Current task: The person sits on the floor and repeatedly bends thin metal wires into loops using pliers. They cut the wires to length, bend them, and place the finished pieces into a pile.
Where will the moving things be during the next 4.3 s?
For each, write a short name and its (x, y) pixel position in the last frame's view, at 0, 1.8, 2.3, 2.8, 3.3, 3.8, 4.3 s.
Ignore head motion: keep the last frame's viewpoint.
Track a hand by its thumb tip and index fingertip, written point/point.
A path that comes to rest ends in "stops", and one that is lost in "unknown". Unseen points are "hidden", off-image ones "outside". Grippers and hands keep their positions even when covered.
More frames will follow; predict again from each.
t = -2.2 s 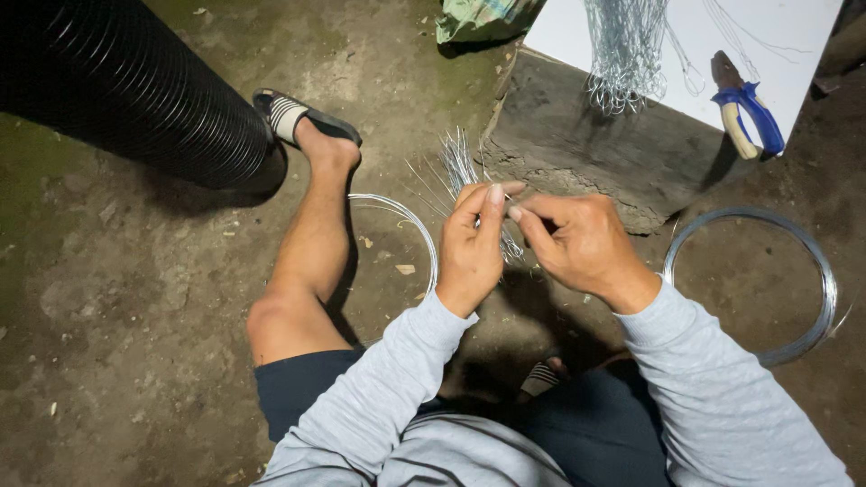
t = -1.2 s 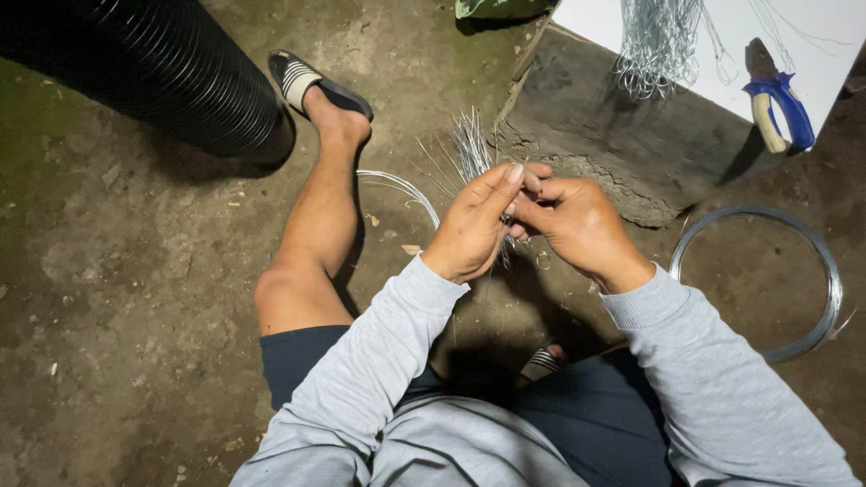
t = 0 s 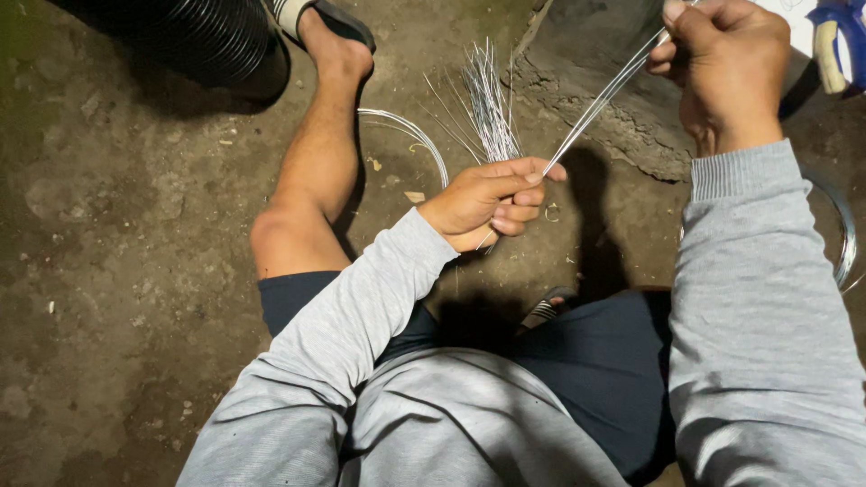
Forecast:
small bunch of thin wire strands: (575, 133) (563, 139) (551, 104) (513, 39) (480, 81) (479, 130) (484, 128)
left hand: (534, 181)/(559, 179) (536, 200)/(556, 196) (508, 206)/(526, 201) (461, 158)/(449, 114) (481, 95)/(474, 78) (482, 129)/(504, 137) (482, 136)/(489, 136)

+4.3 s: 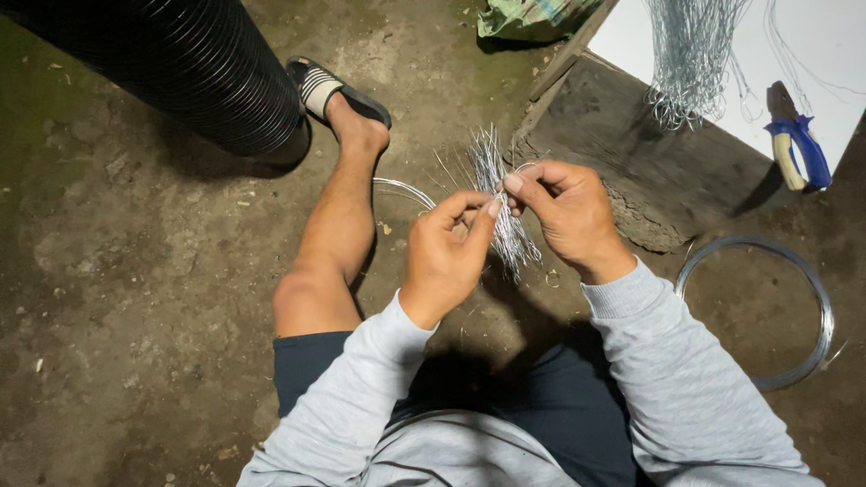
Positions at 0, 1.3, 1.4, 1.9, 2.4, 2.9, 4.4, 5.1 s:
small bunch of thin wire strands: (495, 203) (495, 204) (495, 204) (491, 207) (486, 212) (488, 213) (486, 207) (498, 239)
left hand: (494, 210)/(499, 210) (491, 218)/(491, 200) (491, 217)/(490, 199) (485, 220)/(486, 203) (478, 222)/(479, 210) (481, 225)/(481, 214) (479, 207)/(478, 200) (495, 247)/(498, 239)
right hand: (511, 182)/(508, 194) (551, 171)/(531, 163) (550, 172)/(529, 164) (547, 177)/(535, 177) (534, 185)/(533, 185) (529, 193)/(536, 190) (502, 214)/(506, 201) (506, 222)/(505, 217)

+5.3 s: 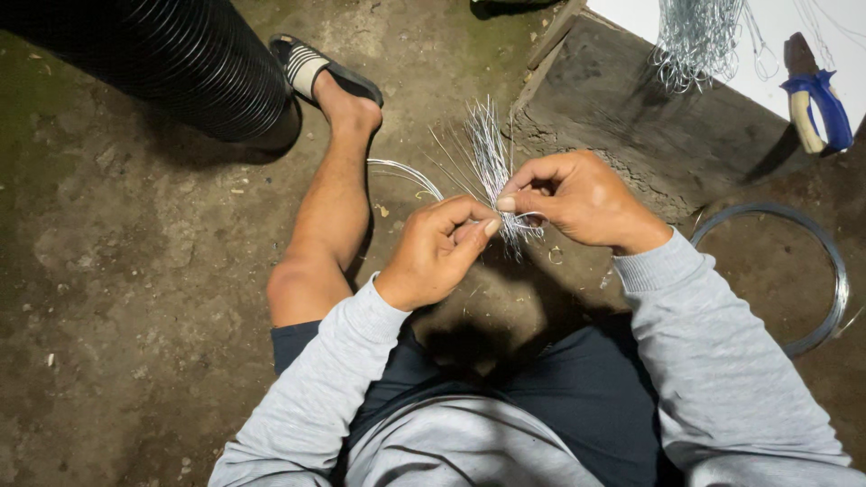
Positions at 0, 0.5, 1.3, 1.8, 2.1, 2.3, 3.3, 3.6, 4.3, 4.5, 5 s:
small bunch of thin wire strands: (495, 219) (478, 199) (485, 206) (474, 198) (492, 225) (495, 236) (481, 229) (472, 220) (477, 221) (484, 244) (476, 246)
left hand: (490, 228)/(490, 225) (472, 194)/(468, 193) (478, 213)/(480, 209) (466, 200)/(466, 194) (486, 229)/(488, 223) (491, 240)/(492, 234) (474, 233)/(472, 233) (468, 221)/(469, 219) (470, 228)/(470, 228) (479, 252)/(479, 245) (467, 251)/(469, 248)
right hand: (508, 203)/(505, 204) (498, 215)/(493, 215) (503, 203)/(497, 201) (495, 211)/(495, 209) (506, 204)/(512, 202) (505, 209)/(506, 209) (498, 229)/(495, 235) (491, 229)/(482, 231) (492, 228)/(508, 223) (497, 233)/(502, 227) (492, 230)/(483, 230)

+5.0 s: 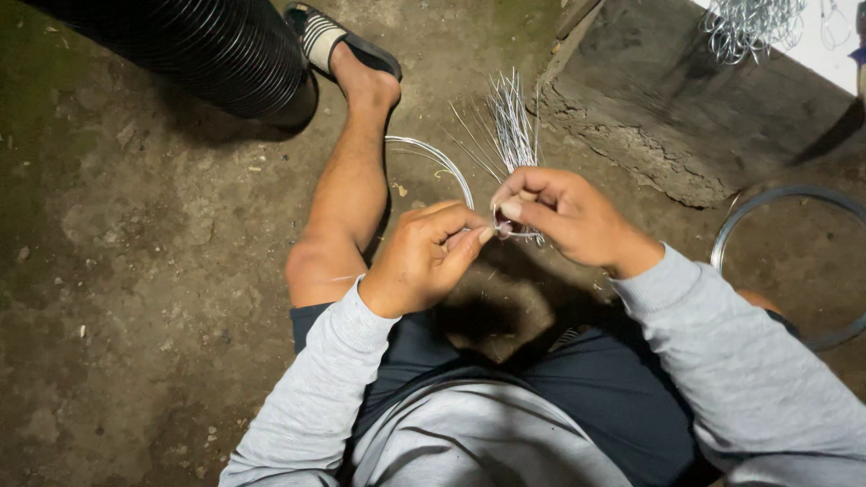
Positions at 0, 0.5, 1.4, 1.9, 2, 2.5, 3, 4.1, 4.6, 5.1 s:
small bunch of thin wire strands: (492, 230) (485, 221) (477, 228) (467, 211) (469, 210) (478, 212) (475, 216) (489, 242) (479, 233) (474, 247)
left hand: (484, 236)/(485, 233) (479, 231)/(474, 225) (475, 233)/(474, 235) (466, 214)/(465, 221) (466, 213)/(468, 218) (475, 220)/(483, 216) (475, 218)/(481, 223) (487, 250)/(480, 245) (476, 239)/(469, 234) (468, 255)/(457, 252)
right hand: (510, 214)/(500, 213) (507, 228)/(501, 210) (505, 237)/(497, 227) (518, 212)/(524, 194) (507, 224)/(511, 208) (496, 230)/(491, 235) (504, 238)/(504, 204) (500, 233)/(504, 251) (492, 239)/(494, 220) (495, 249)/(497, 239)

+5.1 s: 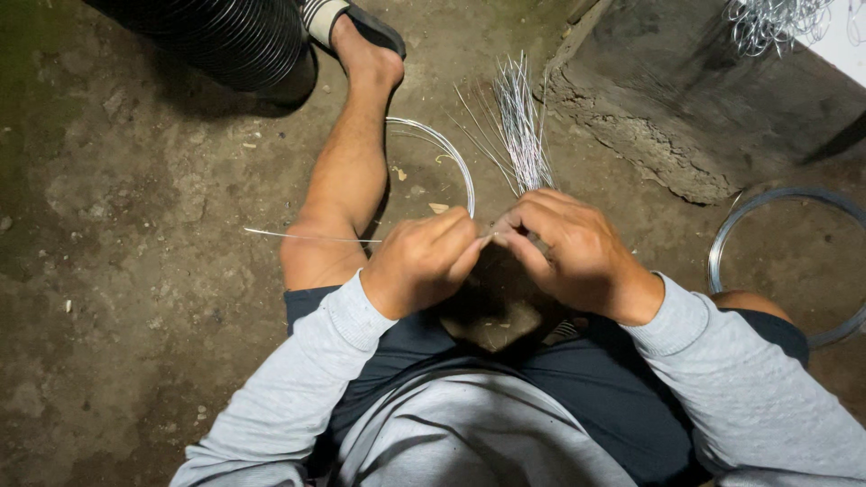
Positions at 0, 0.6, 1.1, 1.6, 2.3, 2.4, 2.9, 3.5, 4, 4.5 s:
small bunch of thin wire strands: (483, 238) (475, 272) (480, 273) (470, 226) (542, 56) (562, 54) (635, 73) (564, 73) (547, 76) (549, 90)
pliers with blue and cream handles: hidden hidden hidden outside outside outside outside outside (539, 203) (537, 206)
left hand: (477, 246)/(465, 243) (470, 292)/(460, 290) (479, 288)/(467, 282) (468, 237)/(454, 228) (557, 191)/(561, 169) (558, 181)/(561, 163) (550, 175)/(553, 153) (490, 178)/(492, 162) (468, 182)/(461, 169) (477, 188)/(469, 177)
right hand: (505, 241)/(508, 230) (503, 285)/(496, 272) (508, 273)/(516, 269) (514, 242)/(516, 233) (696, 89)/(691, 85) (816, 41)/(861, 19) (849, 86)/outside outside (534, 228)/(536, 217) (537, 237)/(548, 230)

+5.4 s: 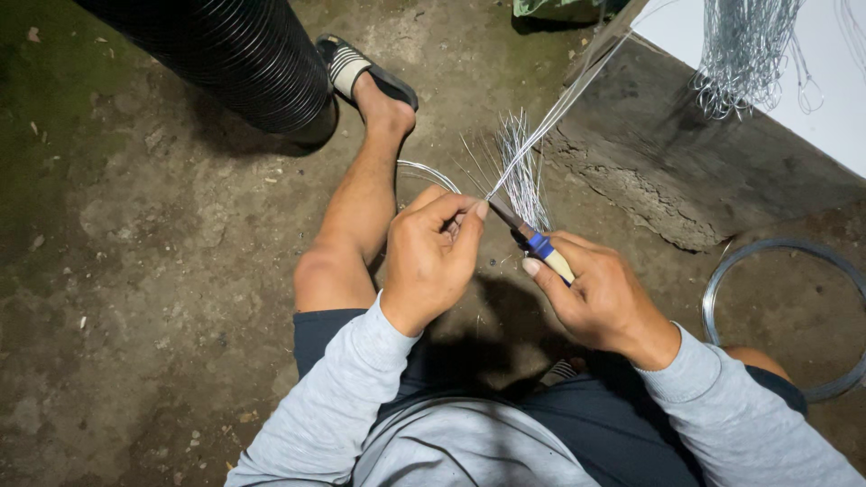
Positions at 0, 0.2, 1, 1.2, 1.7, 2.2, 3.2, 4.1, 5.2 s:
small bunch of thin wire strands: (539, 133) (538, 134) (555, 141) (557, 135) (541, 131) (535, 134) (544, 142) (555, 144) (560, 146)
left hand: (482, 212)/(480, 210) (480, 212)/(483, 215) (484, 215)/(496, 228) (489, 230)/(474, 203) (488, 214)/(482, 194) (487, 215)/(482, 197) (486, 213)/(492, 212) (481, 216)/(493, 221) (479, 214)/(495, 220)
right hand: (529, 267)/(537, 261) (532, 268)/(536, 258) (546, 269)/(539, 242) (547, 266)/(544, 245) (539, 263)/(541, 256) (528, 265)/(530, 249) (528, 270)/(529, 248) stops

